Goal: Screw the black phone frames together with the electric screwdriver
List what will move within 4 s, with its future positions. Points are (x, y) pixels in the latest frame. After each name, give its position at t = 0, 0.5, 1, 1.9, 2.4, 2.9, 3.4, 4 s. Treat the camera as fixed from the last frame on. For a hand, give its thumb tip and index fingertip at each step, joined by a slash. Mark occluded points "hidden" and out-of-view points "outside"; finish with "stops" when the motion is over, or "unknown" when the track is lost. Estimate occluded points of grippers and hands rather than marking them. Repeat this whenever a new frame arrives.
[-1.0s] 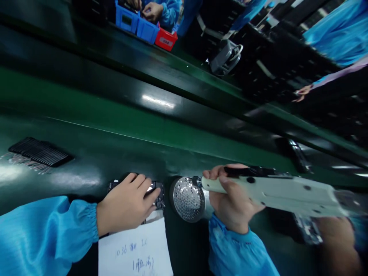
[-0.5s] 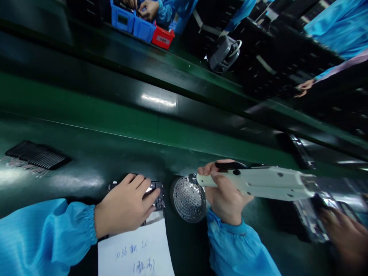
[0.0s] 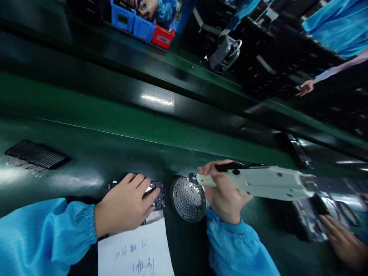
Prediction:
white electric screwdriver: (256, 182) (255, 183) (255, 183) (275, 203) (205, 212) (200, 210) stops
black phone frame: (141, 219) (140, 219) (140, 219) (138, 222) (139, 223) (139, 225) stops
left hand: (155, 204)/(159, 188) (155, 204)/(159, 188) (155, 204)/(159, 188) (155, 205)/(157, 189) (156, 203)/(152, 193) (155, 203)/(153, 193) (155, 203)/(153, 194) (154, 202)/(151, 197)
right hand: (210, 169)/(218, 167) (211, 171)/(220, 165) (210, 169)/(219, 165) (227, 184)/(240, 173) (172, 199)/(182, 188) (171, 200)/(175, 190) (173, 200)/(179, 193) (170, 199)/(176, 192)

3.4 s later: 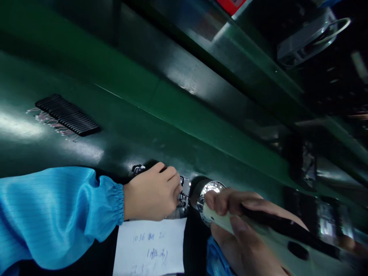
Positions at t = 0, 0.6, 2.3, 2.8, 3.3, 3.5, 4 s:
white electric screwdriver: (290, 247) (284, 242) hidden hidden (250, 245) (247, 247) (230, 242)
left hand: (181, 197)/(176, 187) (179, 196)/(174, 189) (175, 194)/(177, 186) (176, 193)/(170, 190) stops
right hand: (225, 209)/(248, 207) (218, 206)/(239, 203) unknown

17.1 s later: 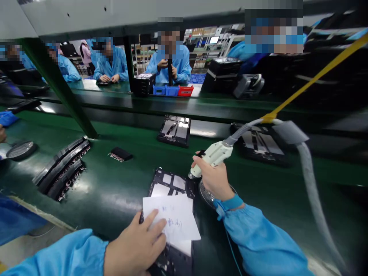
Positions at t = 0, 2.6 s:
black phone frame: (171, 219) (38, 155)
handwritten white paper note: (171, 219) (32, 150)
left hand: (154, 275)/(164, 236) (6, 158)/(13, 160)

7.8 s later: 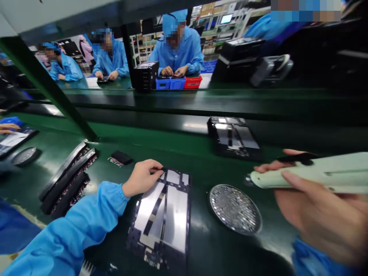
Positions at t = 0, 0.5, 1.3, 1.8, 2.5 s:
white electric screwdriver: hidden (339, 172) (313, 174) (261, 167) (239, 166)
black phone frame: (162, 217) (162, 216) (165, 199) (169, 209) (171, 210)
left hand: (160, 170)/(163, 168) (190, 177)/(190, 178) (185, 190)/(190, 177) (189, 204)/(192, 187) (192, 194)/(193, 189)

